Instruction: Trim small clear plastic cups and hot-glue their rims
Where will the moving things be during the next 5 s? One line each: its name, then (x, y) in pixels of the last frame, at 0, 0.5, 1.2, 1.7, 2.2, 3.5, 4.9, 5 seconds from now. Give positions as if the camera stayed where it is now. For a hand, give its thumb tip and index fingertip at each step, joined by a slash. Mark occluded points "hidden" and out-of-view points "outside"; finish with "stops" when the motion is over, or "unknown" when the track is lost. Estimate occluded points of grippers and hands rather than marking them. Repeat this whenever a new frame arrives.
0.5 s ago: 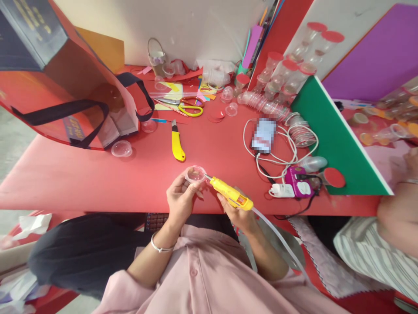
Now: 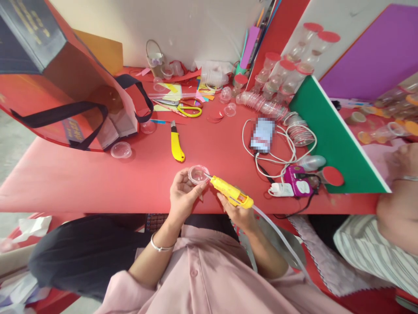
small clear plastic cup: (199, 175) (192, 173) (193, 172) (197, 174) (196, 171) (206, 141) (207, 143) (202, 139)
yellow hot glue gun: (231, 193) (230, 190) (229, 187) hidden hidden (245, 135) stops
left hand: (205, 184)/(194, 171) (202, 180)/(186, 172) (202, 179)/(191, 171) (206, 181)/(194, 174) (206, 178)/(195, 170) (211, 148)/(209, 140) (211, 149)/(207, 140) (207, 145)/(204, 138)

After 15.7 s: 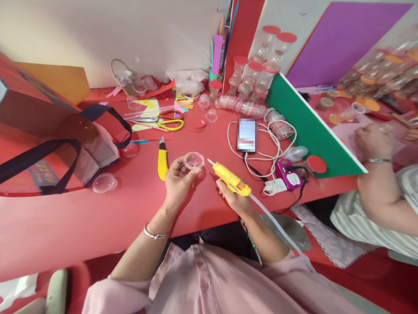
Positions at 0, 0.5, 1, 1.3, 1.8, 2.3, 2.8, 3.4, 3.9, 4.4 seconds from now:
yellow hot glue gun: (231, 180) (225, 179) (225, 180) (225, 180) (223, 180) (224, 179) (227, 182) (226, 178) (225, 179) (222, 181)
left hand: (200, 168)/(192, 157) (201, 169)/(197, 158) (200, 169)/(197, 159) (199, 168)/(196, 159) (201, 168)/(196, 159) (201, 168)/(197, 159) stops
right hand: (218, 181)/(218, 182) (214, 183)/(217, 188) (213, 182)/(216, 190) (212, 182)/(216, 191) (212, 182)/(215, 190) (212, 183)/(213, 186) (213, 184)/(216, 191) (213, 182)/(214, 185) (213, 183)/(213, 184) (212, 186)/(212, 182)

